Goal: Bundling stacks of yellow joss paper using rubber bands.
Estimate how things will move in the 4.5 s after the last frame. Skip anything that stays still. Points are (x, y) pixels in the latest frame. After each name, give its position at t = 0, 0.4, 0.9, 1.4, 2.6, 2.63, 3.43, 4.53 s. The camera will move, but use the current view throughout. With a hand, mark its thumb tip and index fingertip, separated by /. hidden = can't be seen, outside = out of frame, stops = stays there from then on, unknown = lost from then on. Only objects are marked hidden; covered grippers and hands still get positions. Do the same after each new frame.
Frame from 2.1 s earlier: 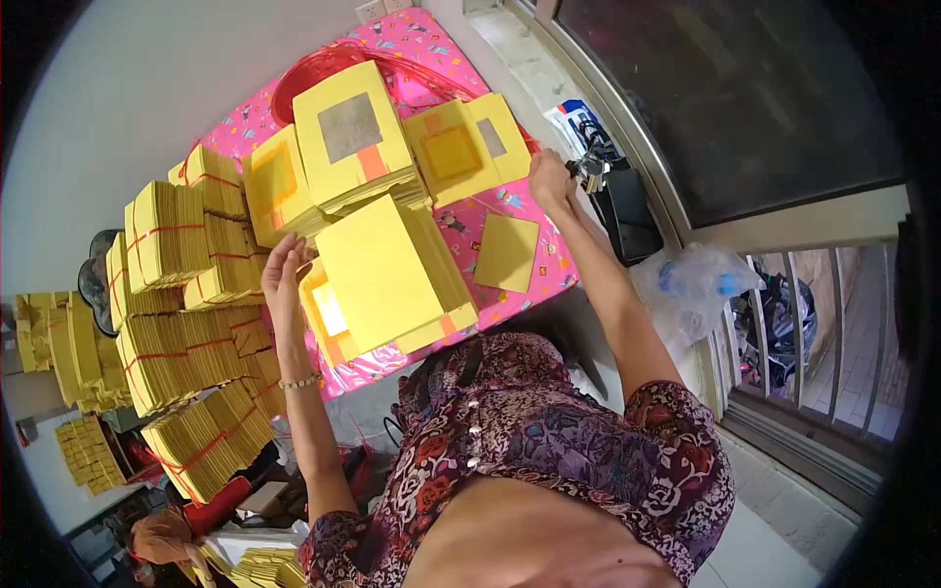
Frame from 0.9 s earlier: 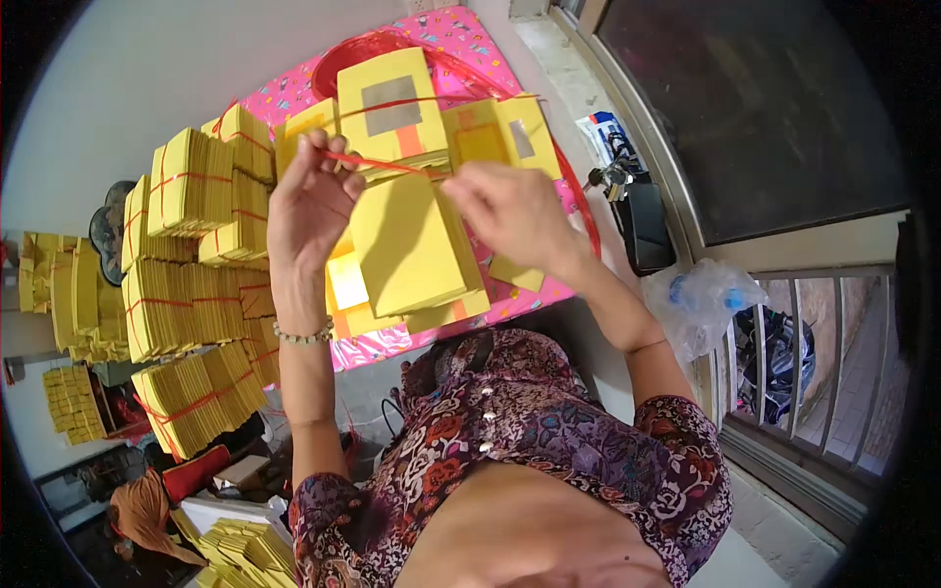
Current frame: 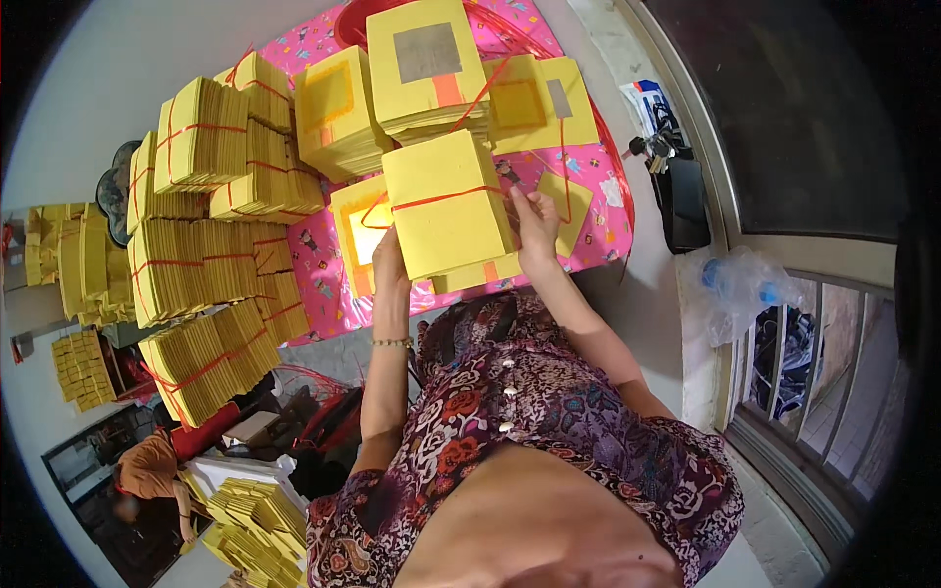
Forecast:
stack of folded yellow joss paper: (448, 204) (438, 209) (436, 213) (434, 214) (447, 198) (447, 199) (468, 223) (472, 219)
red plastic tying string: (444, 197) (436, 200) (434, 204) (432, 205) (351, 173) (352, 176) (411, 149) (473, 182)
left hand: (400, 220)/(408, 214) (398, 226)/(405, 223) (389, 224)/(392, 220) (386, 212)/(394, 209) (357, 168)/(368, 152) (362, 171)/(374, 157) (469, 195)/(460, 202) (469, 190)/(476, 182)
right hand: (514, 191)/(522, 197) (510, 197)/(522, 203) (496, 190)/(496, 191) (489, 196)/(493, 194) (459, 124)/(455, 121) (456, 129)/(452, 126) (440, 195)/(423, 188) (511, 170)/(491, 144)

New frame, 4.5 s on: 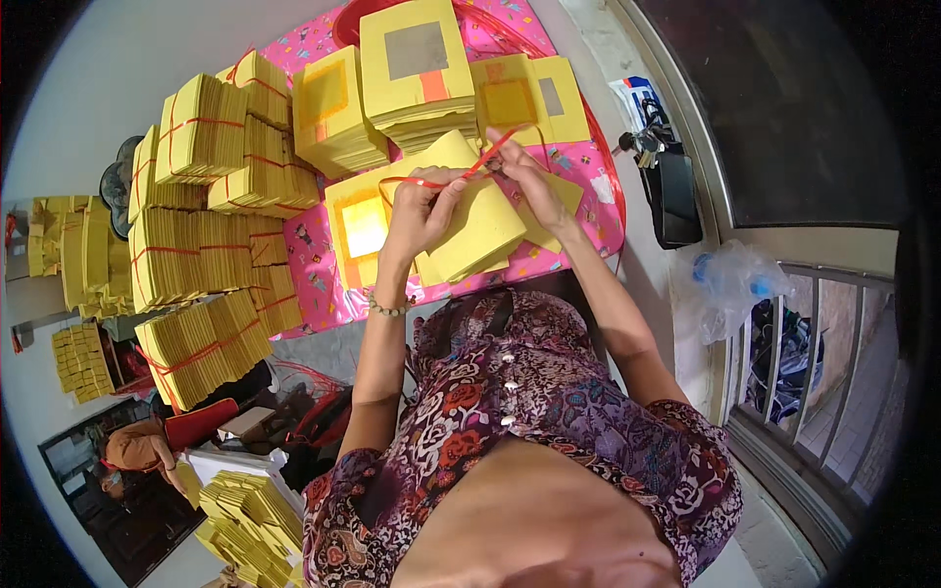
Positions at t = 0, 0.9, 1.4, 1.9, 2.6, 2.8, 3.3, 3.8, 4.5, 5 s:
stack of folded yellow joss paper: (466, 210) (464, 212) (459, 211) (460, 214) (441, 197) (443, 204) (450, 209) (457, 208) (447, 204) (436, 200)
red plastic tying string: (468, 175) (464, 191) (456, 203) (450, 204) (412, 219) (445, 206) (451, 209) (460, 208) (447, 201) (436, 194)
left hand: (462, 181)/(470, 174) (439, 205)/(447, 202) (433, 201)/(441, 199) (421, 148)/(421, 149) (351, 168)/(369, 167) (359, 210)/(373, 200) (378, 227)/(390, 216) (385, 177)/(397, 169) (368, 166)/(385, 156) (375, 188)/(383, 183)
right hand: (504, 163)/(486, 138) (506, 160)/(499, 166) (534, 251)/(524, 256) (501, 262)/(496, 264) (519, 231)/(518, 228) (515, 215)/(515, 214) (527, 192)/(524, 189) (530, 172)/(522, 171) (516, 166)/(512, 163) (485, 179)/(484, 172)

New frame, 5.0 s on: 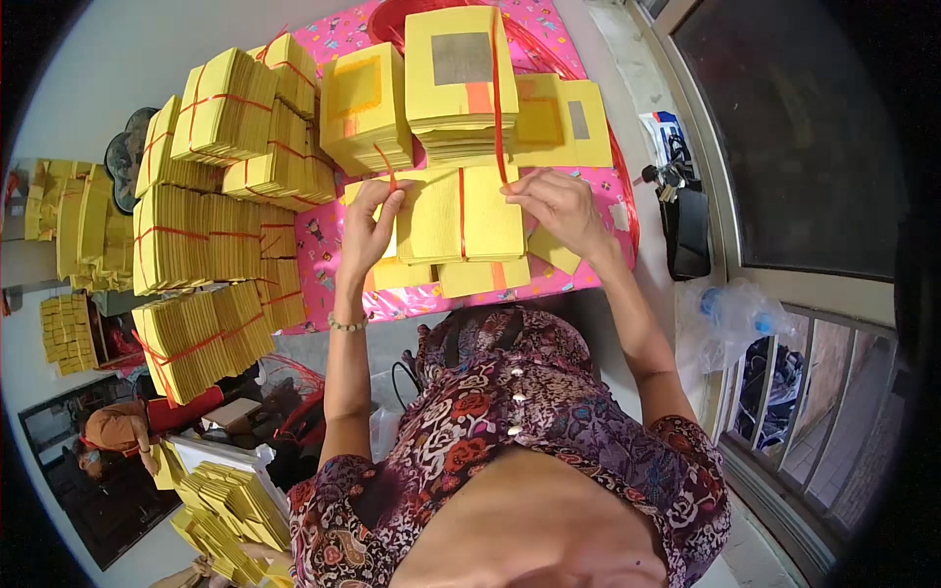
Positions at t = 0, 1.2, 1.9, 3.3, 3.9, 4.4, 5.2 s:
red plastic tying string: (462, 209) (416, 204) (423, 213) (431, 220) (437, 218) stops
left hand: (400, 194)/(407, 190) (412, 209)/(417, 211) (415, 221)/(414, 201) (394, 226)/(402, 222) (409, 221)/(410, 205) (410, 212)/(419, 210) (423, 207)/(429, 206)
right hand: (514, 200)/(513, 193) (430, 225)/(427, 216) (429, 211)/(436, 206) (460, 211)/(475, 207) (473, 212)/(482, 208) (472, 214)/(479, 209) (454, 216)/(467, 207)

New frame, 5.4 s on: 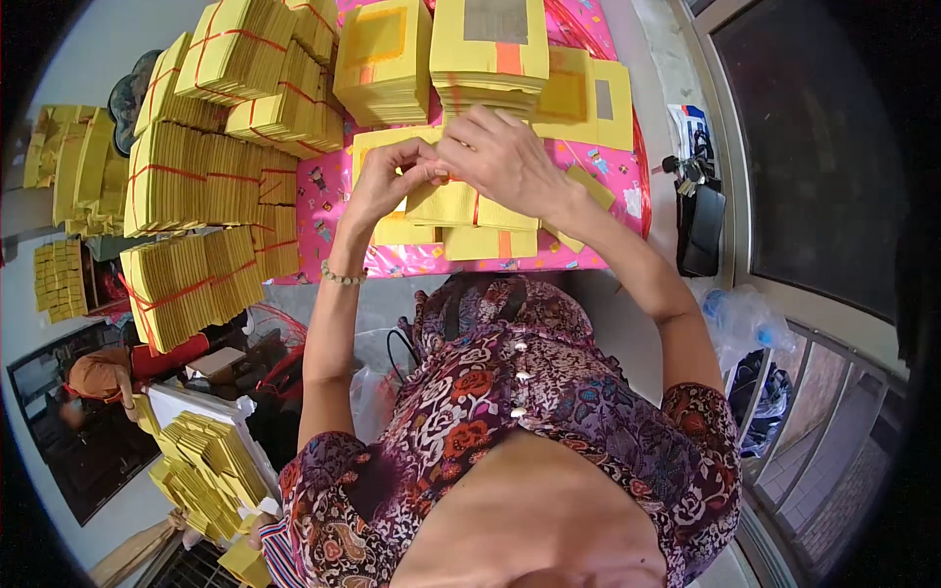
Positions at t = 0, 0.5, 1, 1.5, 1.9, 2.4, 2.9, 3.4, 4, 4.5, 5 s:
red plastic tying string: (465, 182) (457, 169) (450, 180) (449, 170) (446, 172) (440, 173) (440, 172) (437, 179) (473, 187) stops
left hand: (439, 164)/(441, 166) (440, 163)/(445, 165) (434, 179)/(435, 175) (435, 174)/(441, 162) (432, 174)/(436, 165) (431, 173)/(430, 164) (436, 176)/(432, 168) (418, 189)/(412, 188) (420, 184)/(405, 162) (453, 235)/(401, 204) (437, 219)/(407, 194)
right hand: (449, 161)/(463, 150) (459, 167)/(474, 154) (458, 178)/(462, 164) (458, 161)/(454, 154) (450, 160)/(445, 158) (451, 168)/(456, 155) (452, 168)/(460, 156) (473, 164)/(476, 158) (508, 197)/(529, 155) (508, 227)/(538, 176) (514, 214)/(535, 177)

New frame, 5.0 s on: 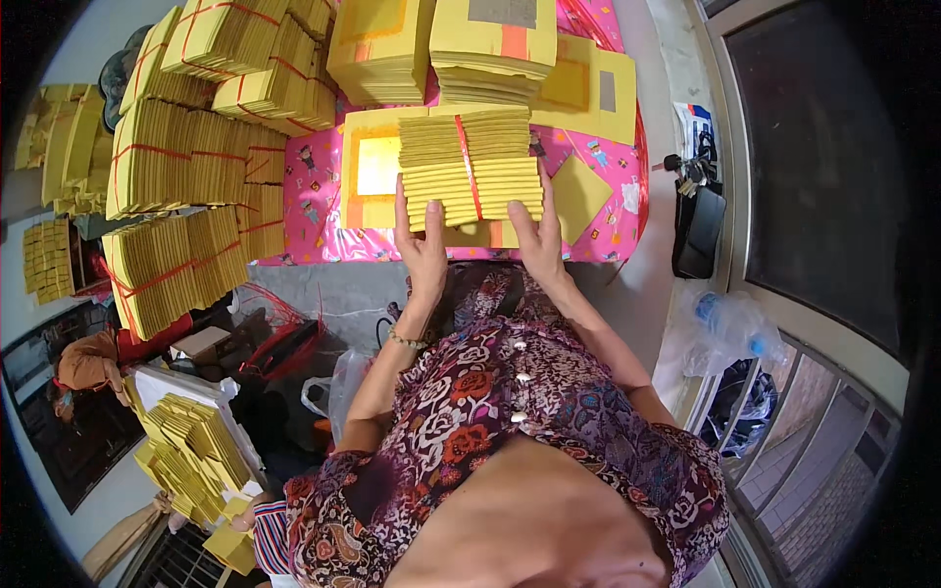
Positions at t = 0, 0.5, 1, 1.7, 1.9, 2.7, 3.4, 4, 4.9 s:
red plastic tying string: (469, 168) (475, 168) (471, 163) (471, 163) (474, 164) (470, 161) (468, 158) (457, 145) (450, 172)
left hand: (433, 203)/(402, 175) (450, 197)/(412, 170) (432, 176)/(423, 161) (435, 197)/(407, 180) (443, 201)/(414, 181) (435, 198)/(404, 175) (428, 168)/(421, 151) (441, 212)/(391, 169) (427, 229)/(386, 183)
right hand: (514, 202)/(536, 164) (514, 186)/(538, 148) (534, 160)/(530, 144) (554, 191)/(533, 167) (541, 195)/(530, 176) (532, 186)/(537, 166) (523, 159)/(520, 147) (505, 206)/(533, 152) (496, 235)/(537, 171)

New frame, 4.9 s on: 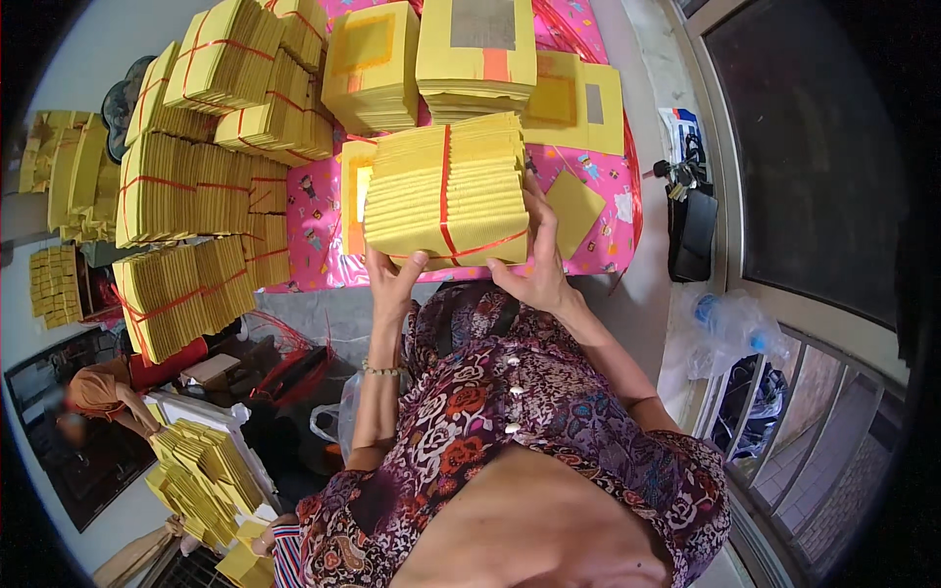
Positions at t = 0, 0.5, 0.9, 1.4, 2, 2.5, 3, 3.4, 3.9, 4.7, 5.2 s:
stack of folded yellow joss paper: (447, 191) (451, 190) (461, 194) (481, 203) stops
red plastic tying string: (444, 196) (456, 176) (454, 164) (487, 192) (481, 200) (484, 203) (480, 207) (479, 209) (483, 208) (481, 201) (482, 200)
left hand: (424, 251)/(385, 209) (461, 260)/(439, 186) (457, 255)/(485, 201) (477, 248)/(421, 214) (449, 197)/(429, 179) (453, 199)/(434, 182) (448, 205)/(433, 181) (434, 201)/(429, 180) (435, 199)/(431, 180) (453, 179)/(433, 167) (474, 140)/(462, 133)
right hand: (491, 254)/(527, 190) (482, 259)/(508, 211) (506, 255)/(500, 238) (538, 154)/(511, 151) (493, 225)/(539, 175) (498, 224)/(542, 175) (493, 236)/(540, 180) (485, 244)/(535, 187) (498, 231)/(544, 181) (534, 177)/(526, 160) (529, 175)/(511, 165)

